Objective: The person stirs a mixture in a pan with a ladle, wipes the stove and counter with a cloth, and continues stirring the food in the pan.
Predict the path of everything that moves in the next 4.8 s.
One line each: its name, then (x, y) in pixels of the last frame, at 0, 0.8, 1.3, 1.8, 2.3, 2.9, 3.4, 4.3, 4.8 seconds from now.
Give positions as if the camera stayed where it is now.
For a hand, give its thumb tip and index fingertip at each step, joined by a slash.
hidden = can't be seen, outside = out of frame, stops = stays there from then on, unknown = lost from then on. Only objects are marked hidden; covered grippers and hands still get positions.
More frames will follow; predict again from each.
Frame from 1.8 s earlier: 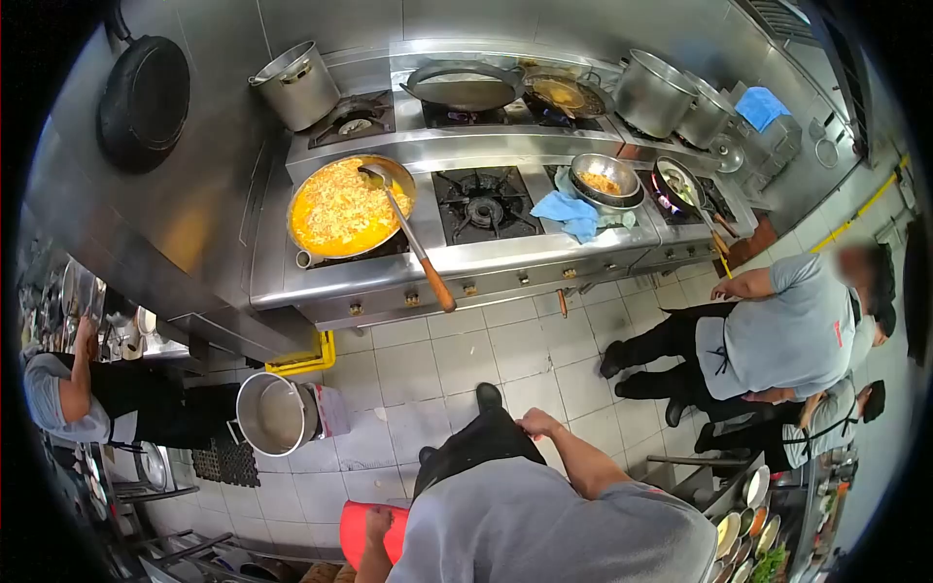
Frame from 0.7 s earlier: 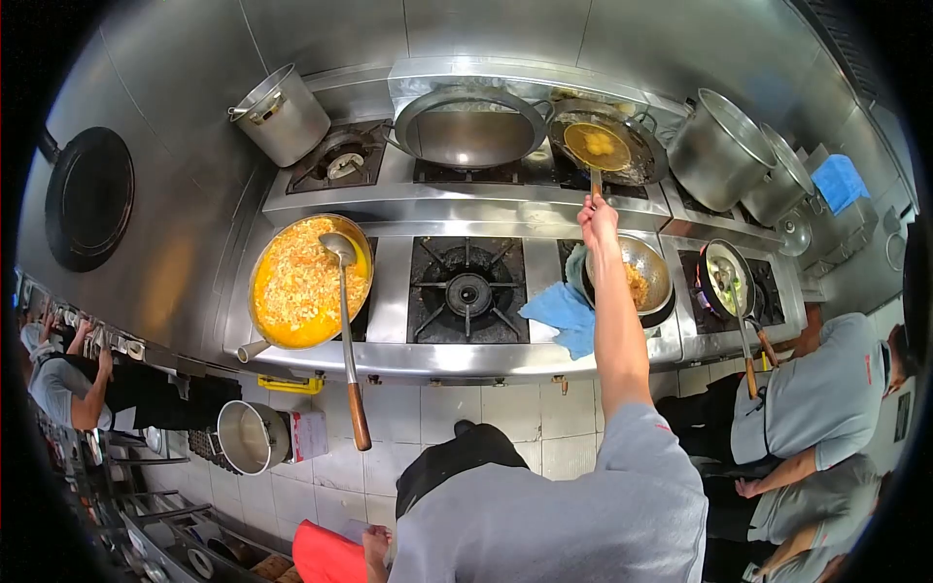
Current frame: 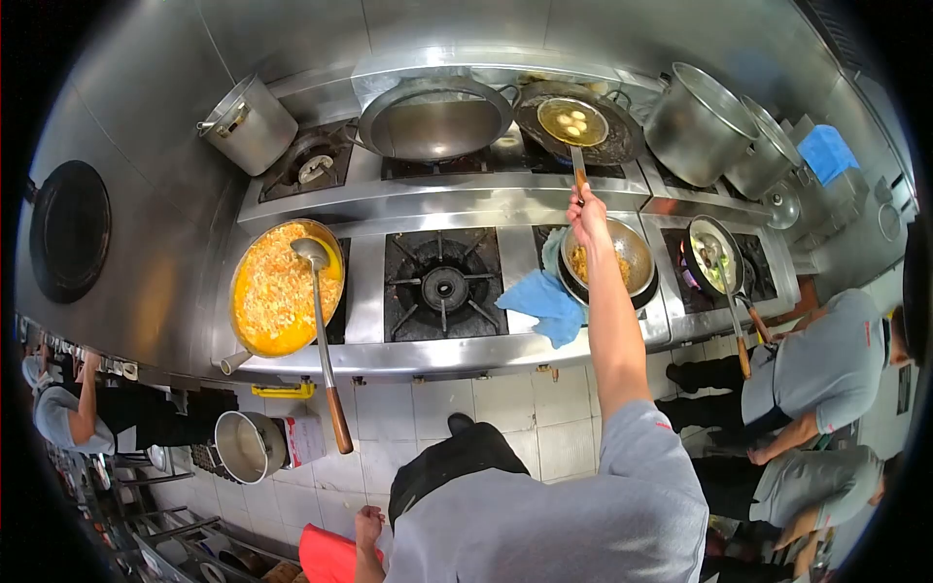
left hand: (373, 512)/(380, 512) (347, 535)/(351, 537) (347, 553)/(347, 556) (373, 577)/(374, 577) outside outside outside outside outside
right hand: (587, 184)/(573, 189) (487, 527)/(499, 528) (484, 555)/(490, 555) (485, 543)/(488, 543) (535, 541)/(538, 544) (505, 539)/(507, 541) (448, 541)/(451, 543) (443, 541)/(446, 543) (454, 549)/(457, 551)

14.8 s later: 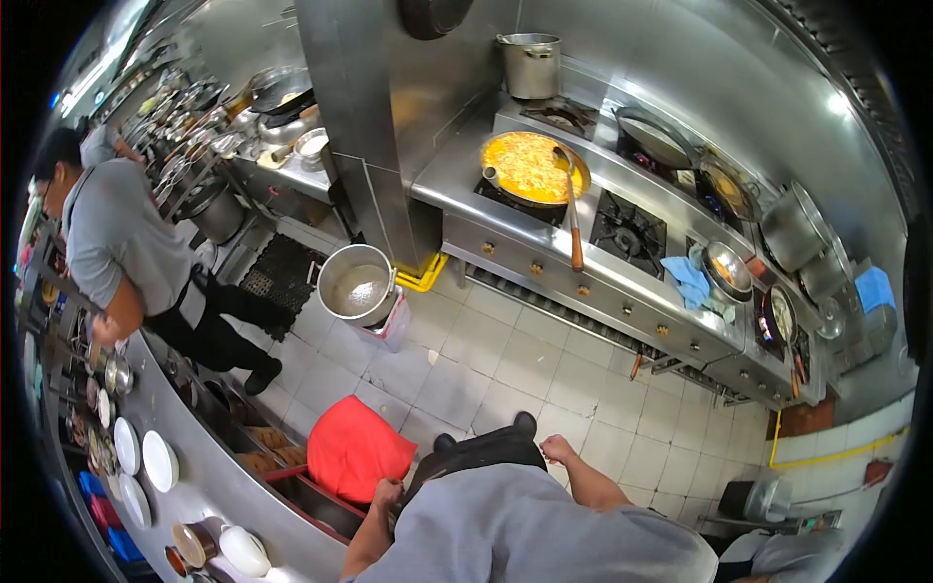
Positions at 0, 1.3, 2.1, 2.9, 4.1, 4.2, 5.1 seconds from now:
left hand: (400, 486)/(401, 486) (454, 440)/(457, 441) (473, 418)/(474, 422) (556, 407)/(556, 409) (561, 427)/(562, 430) (555, 433)/(557, 434) (477, 472)/(479, 471)
right hand: (541, 445)/(543, 452) (601, 437)/(598, 445) (658, 363)/(653, 369) (740, 205)/(735, 207) (741, 208)/(737, 209) (744, 207)/(735, 208) (615, 412)/(616, 419)

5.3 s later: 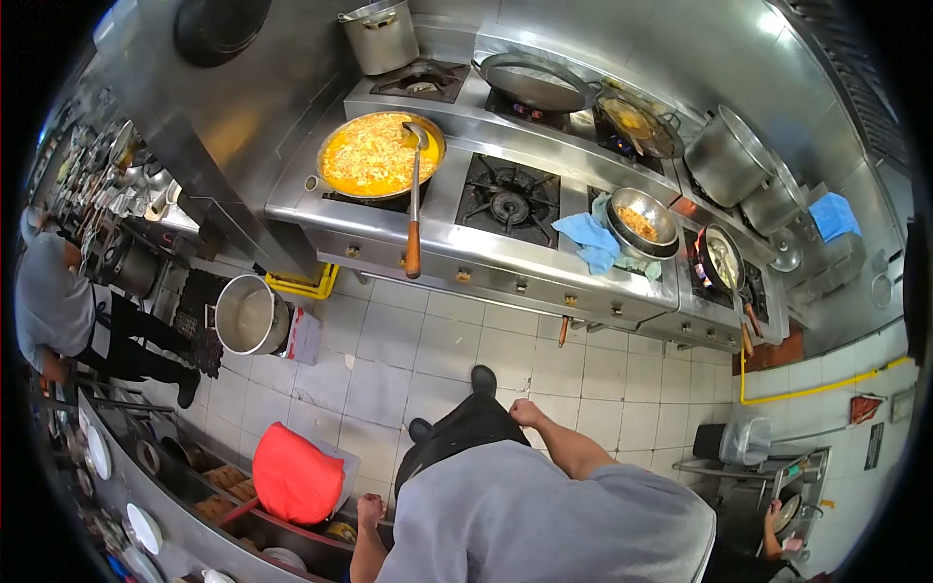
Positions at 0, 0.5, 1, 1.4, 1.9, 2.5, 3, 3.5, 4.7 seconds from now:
long metal ladle with wooden handle: (415, 197) (415, 197) (415, 197) (415, 197) (415, 197) (417, 188) (413, 174) (409, 160) (424, 177)
left hand: (378, 500)/(381, 498) (386, 486)/(389, 484) (404, 478)/(405, 479) (396, 493)/(395, 493) (375, 503)/(374, 502) (353, 528)/(355, 528) (334, 477)/(338, 476) (351, 492)/(356, 493) (356, 493)/(360, 488)
right hand: (513, 415)/(514, 417) (511, 408)/(516, 414) (533, 413)/(534, 417) (527, 405)/(527, 408) (405, 237)/(415, 237) (404, 204)/(405, 209) (408, 190)/(406, 195) (407, 200)/(420, 189) (421, 189)/(418, 194)

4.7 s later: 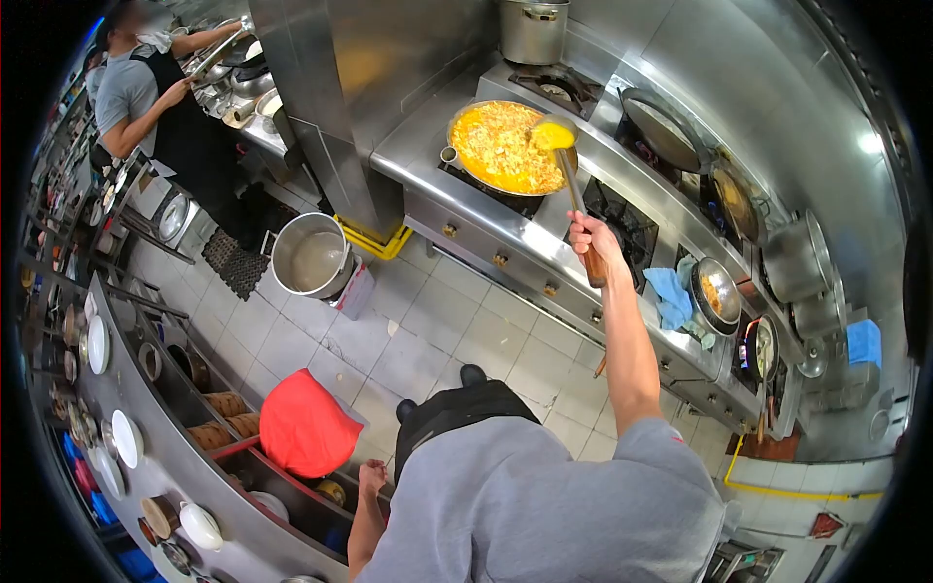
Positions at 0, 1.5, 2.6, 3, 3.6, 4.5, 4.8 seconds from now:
long metal ladle with wooden handle: (576, 198) (570, 202) (553, 182) (564, 188) (551, 164) (528, 144) (551, 138)
left hand: (379, 467)/(384, 463) (372, 476)/(378, 472) (378, 476)/(383, 472) (383, 473)/(386, 470) (399, 308)/(396, 304) (450, 149)/(443, 138) (448, 148)/(441, 136)
right hand: (579, 214)/(573, 217) (571, 217)/(565, 219) (587, 239)/(578, 200) (595, 225)/(578, 193) (606, 204)/(578, 169) (569, 181)/(549, 146) (580, 189)/(576, 149)

